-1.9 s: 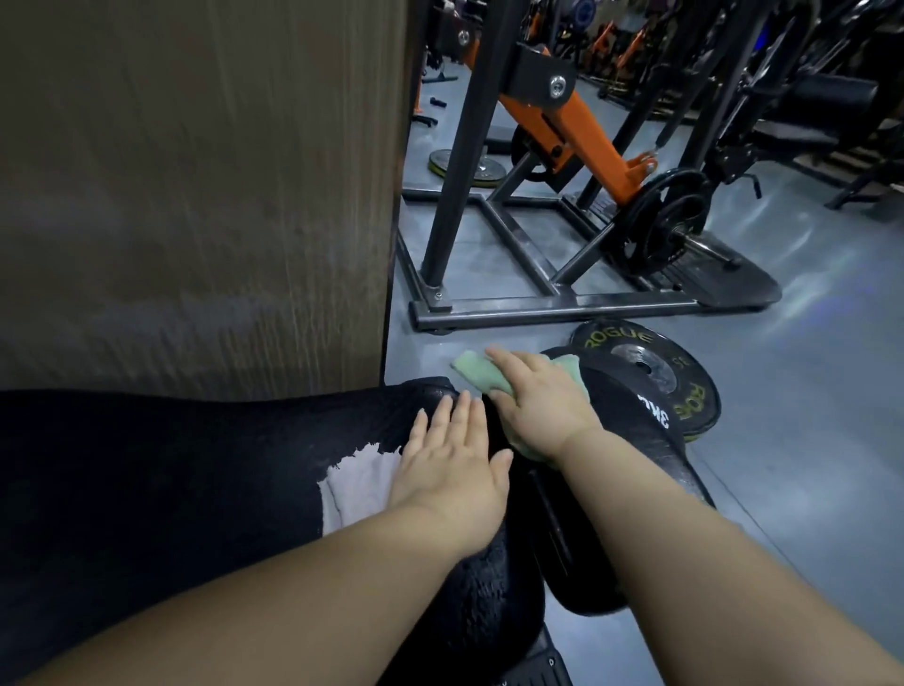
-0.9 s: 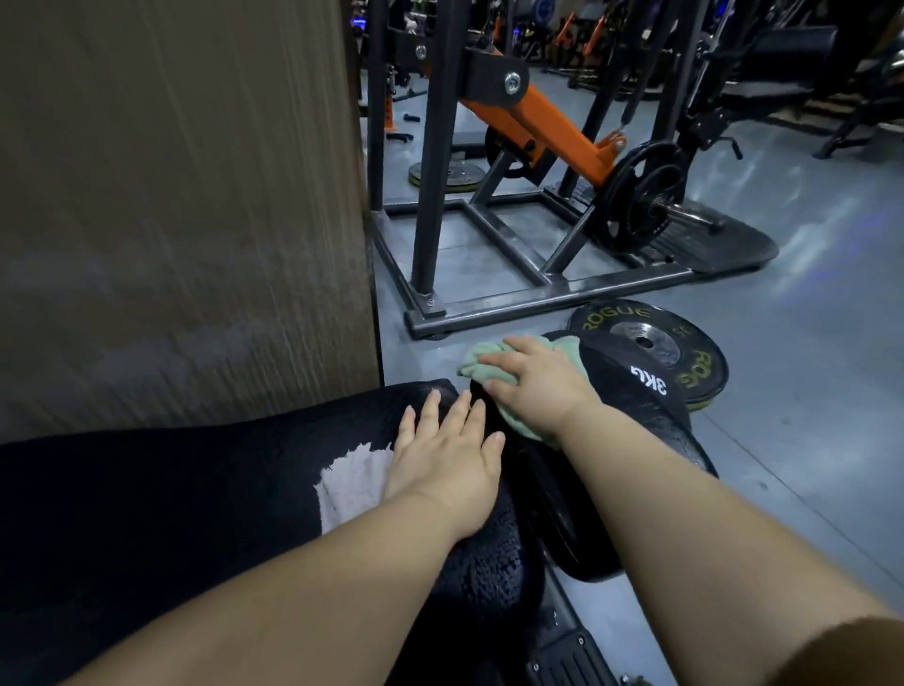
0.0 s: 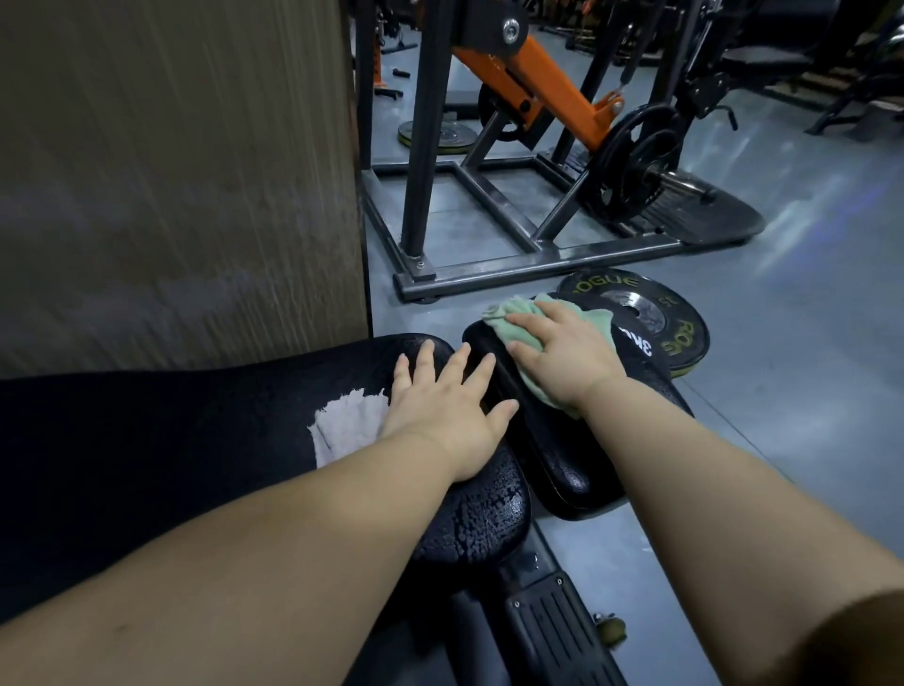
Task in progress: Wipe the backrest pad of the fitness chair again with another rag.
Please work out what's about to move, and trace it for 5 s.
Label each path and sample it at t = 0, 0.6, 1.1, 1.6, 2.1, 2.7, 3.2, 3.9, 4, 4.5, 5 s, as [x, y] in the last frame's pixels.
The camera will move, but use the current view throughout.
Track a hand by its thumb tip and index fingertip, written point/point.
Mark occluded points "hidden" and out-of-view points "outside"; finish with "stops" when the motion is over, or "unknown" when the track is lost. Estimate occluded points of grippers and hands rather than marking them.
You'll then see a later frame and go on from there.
green rag: [548, 332] [625, 414] [558, 321] [618, 408] [609, 345] [573, 402] [592, 385] [685, 431] [680, 449] [658, 461] [610, 500]
left hand: [512, 396]/[490, 348] [516, 392]/[491, 346] [516, 394]/[490, 346] [516, 395]/[490, 346] [515, 396]/[491, 347] [501, 378]/[490, 346] [508, 387]/[504, 348] [508, 390]/[513, 355] stops
right hand: [511, 339]/[508, 310] [596, 439]/[589, 410] [545, 317]/[544, 295] [581, 430]/[579, 396] [597, 338]/[606, 317] [534, 428]/[525, 387] [549, 398]/[556, 362] [696, 409]/[703, 390] [688, 434]/[715, 418] [665, 439]/[715, 434] [579, 482]/[646, 478]

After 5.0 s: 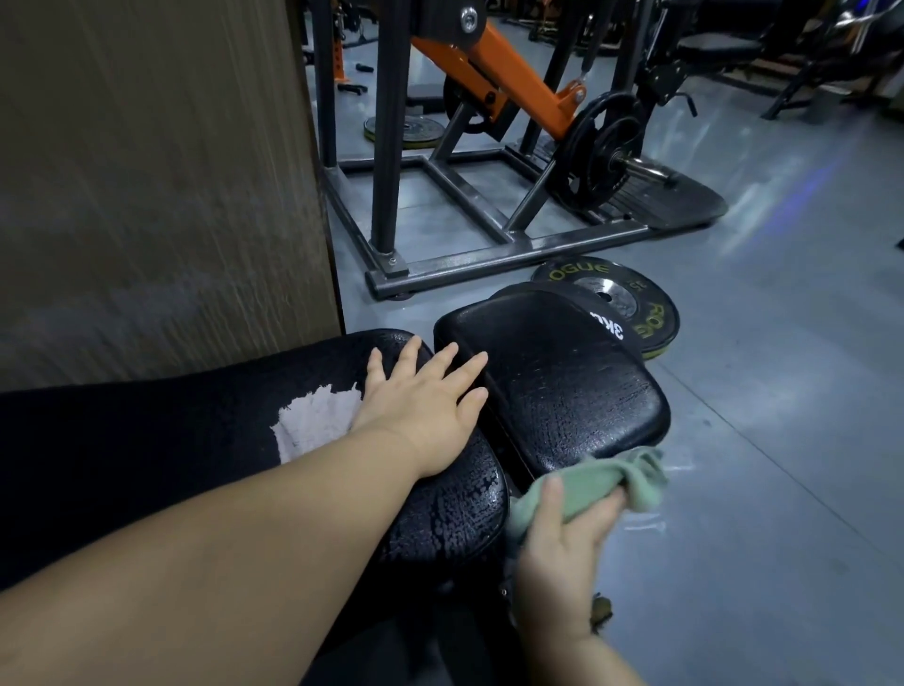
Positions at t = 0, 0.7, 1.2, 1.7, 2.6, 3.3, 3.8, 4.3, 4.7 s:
green rag: [586, 485] [653, 412] [640, 372] [597, 326] [578, 319] [541, 304] [585, 328] [496, 311] [475, 312]
left hand: [481, 383]/[486, 346] [492, 392]/[486, 349] [553, 406]/[546, 355] [552, 406]/[545, 354] [553, 403]/[544, 351] [553, 403]/[544, 352] [554, 401]/[545, 350] [546, 382]/[531, 346] [515, 360]/[491, 361]
right hand: [554, 469]/[620, 460] [634, 406]/[657, 401] [633, 370]/[621, 356] [588, 328]/[594, 311] [568, 318]/[578, 307] [531, 273]/[531, 283] [595, 319]/[592, 322] [493, 300]/[468, 296] [478, 300]/[455, 294]

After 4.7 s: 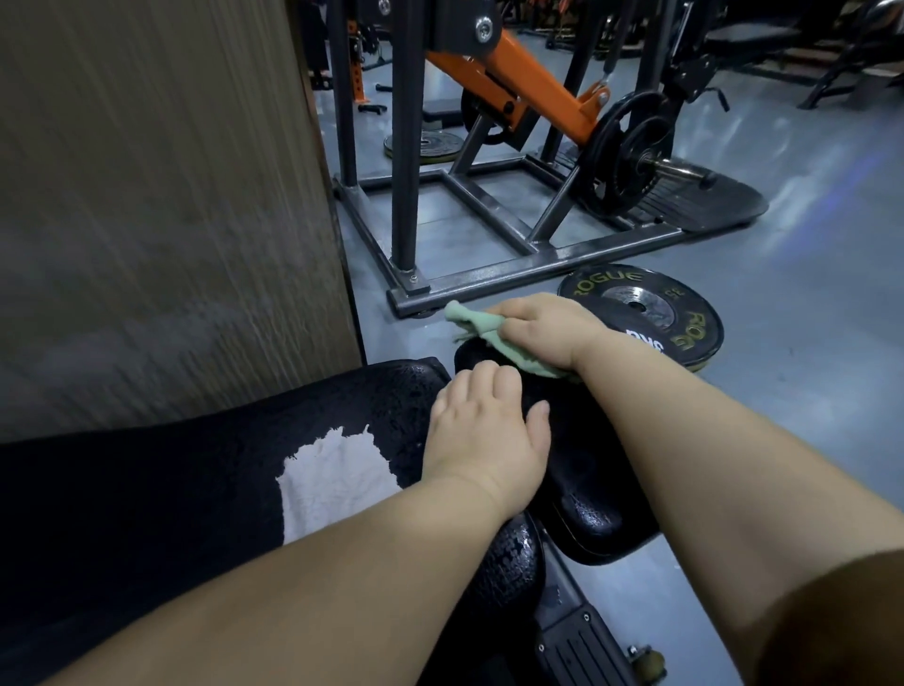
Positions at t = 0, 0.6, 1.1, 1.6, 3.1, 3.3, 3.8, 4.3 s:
green rag: [499, 337] [468, 367] [539, 434] [499, 358] [566, 451] [540, 410] [572, 455] [526, 406]
left hand: [546, 396]/[518, 394] [474, 423]/[432, 366] [472, 413]/[429, 363] [471, 414]/[432, 365] [465, 409]/[432, 366] stops
right hand: [502, 324]/[476, 317] [455, 349]/[440, 353] [535, 478]/[513, 476] [463, 374]/[445, 360] [516, 495]/[520, 487] [490, 426]/[492, 411] [541, 515]/[510, 490] [484, 413]/[468, 386]

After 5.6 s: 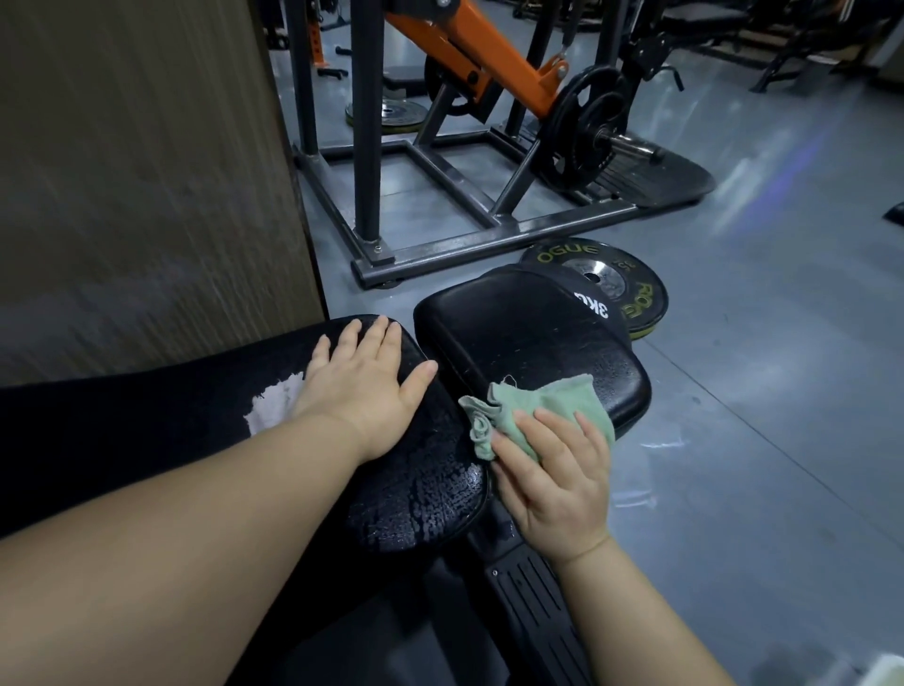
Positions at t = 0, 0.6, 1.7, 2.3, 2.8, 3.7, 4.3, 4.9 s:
green rag: [541, 417] [619, 396] [566, 412] [533, 375] [557, 296] [481, 305] [530, 279] [459, 299]
right hand: [494, 453]/[491, 427] [643, 409]/[649, 382] [550, 431]/[556, 396] [505, 406]/[503, 371] [574, 301]/[570, 283] [449, 303]/[448, 273] [543, 270]/[545, 279] [436, 285]/[434, 276]

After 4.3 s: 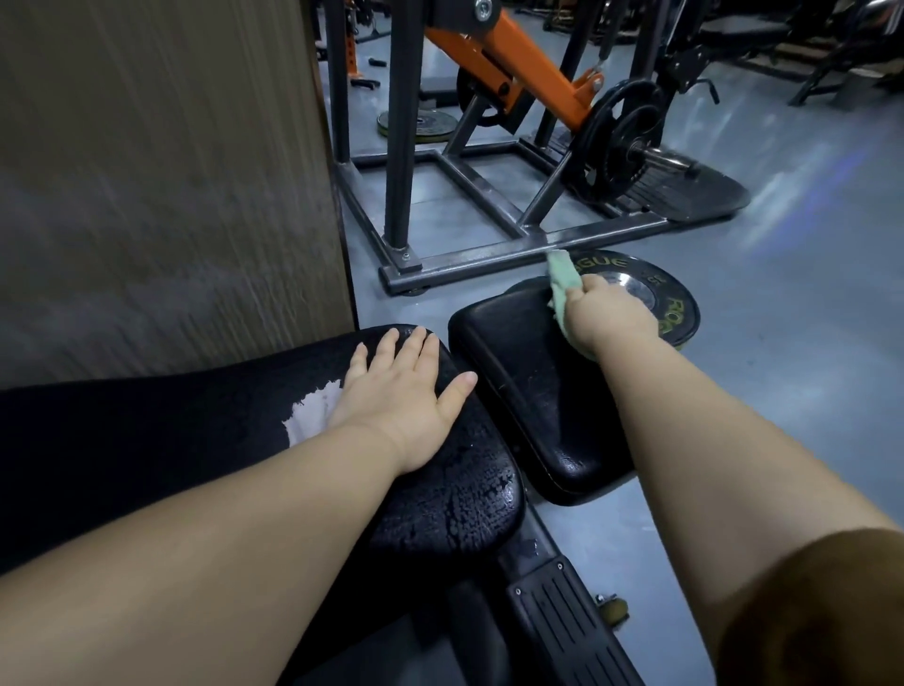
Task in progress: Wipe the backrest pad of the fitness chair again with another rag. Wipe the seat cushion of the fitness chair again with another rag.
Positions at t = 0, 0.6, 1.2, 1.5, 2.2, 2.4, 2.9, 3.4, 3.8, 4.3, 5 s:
green rag: [566, 294] [494, 312] [626, 358] [603, 410] [593, 397] [576, 448] [719, 485] [511, 481] [479, 467] [391, 330] [437, 403]
pale pink frayed rag: [312, 414] [312, 414] [312, 414] [312, 414] [378, 442] [430, 432] [580, 390] [564, 379] stops
left hand: [465, 369]/[432, 329] [472, 372]/[434, 328] [473, 372]/[432, 329] [468, 368]/[439, 333] [388, 433]/[373, 374] [426, 408]/[438, 414] [582, 339]/[594, 331] [346, 405]/[338, 352] [316, 414]/[302, 357] stops
right hand: [581, 286]/[582, 294] [473, 297]/[469, 288] [635, 352]/[649, 336] [565, 428]/[577, 390] [577, 404]/[591, 433] [564, 472]/[552, 471] [773, 497]/[715, 490] [499, 505]/[486, 469] [462, 493]/[449, 441] [388, 324]/[392, 315] [445, 415]/[450, 373]

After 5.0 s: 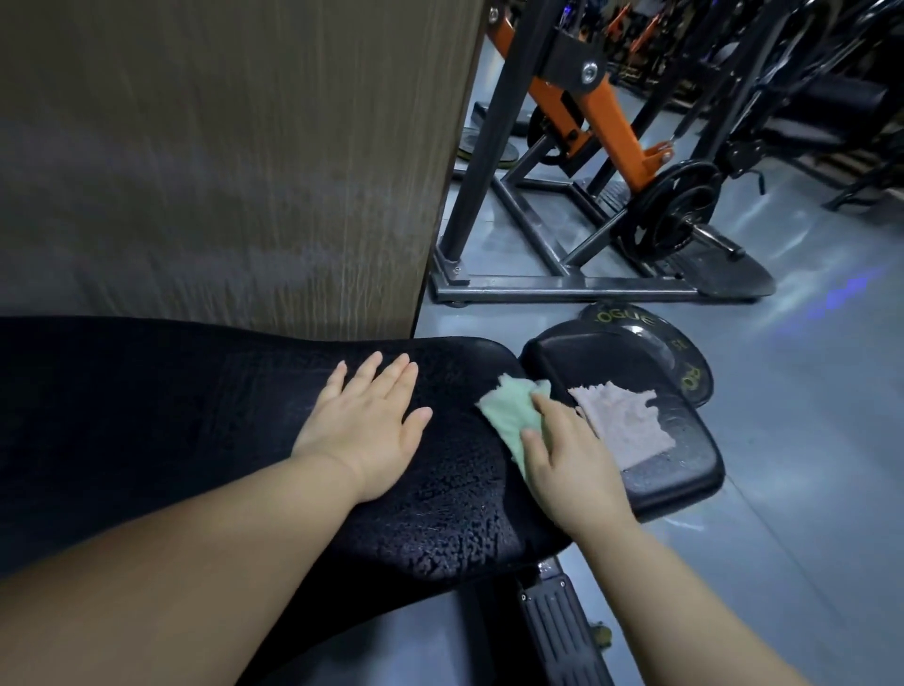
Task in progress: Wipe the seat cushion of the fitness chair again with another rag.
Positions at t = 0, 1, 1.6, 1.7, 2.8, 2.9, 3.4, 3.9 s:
green rag: [520, 414] [475, 335] [507, 408] [521, 445] [466, 344] [474, 358] [518, 492] [469, 358]
left hand: [424, 400]/[413, 353] [424, 401]/[412, 353] [420, 402]/[409, 356] [419, 405]/[410, 359] [405, 422]/[403, 368] stops
right hand: [528, 426]/[533, 392] [487, 334]/[492, 344] [497, 426]/[498, 395] [511, 476]/[510, 436] [460, 339]/[461, 335] [461, 359]/[462, 329] [502, 532]/[495, 474] [453, 362]/[450, 327]

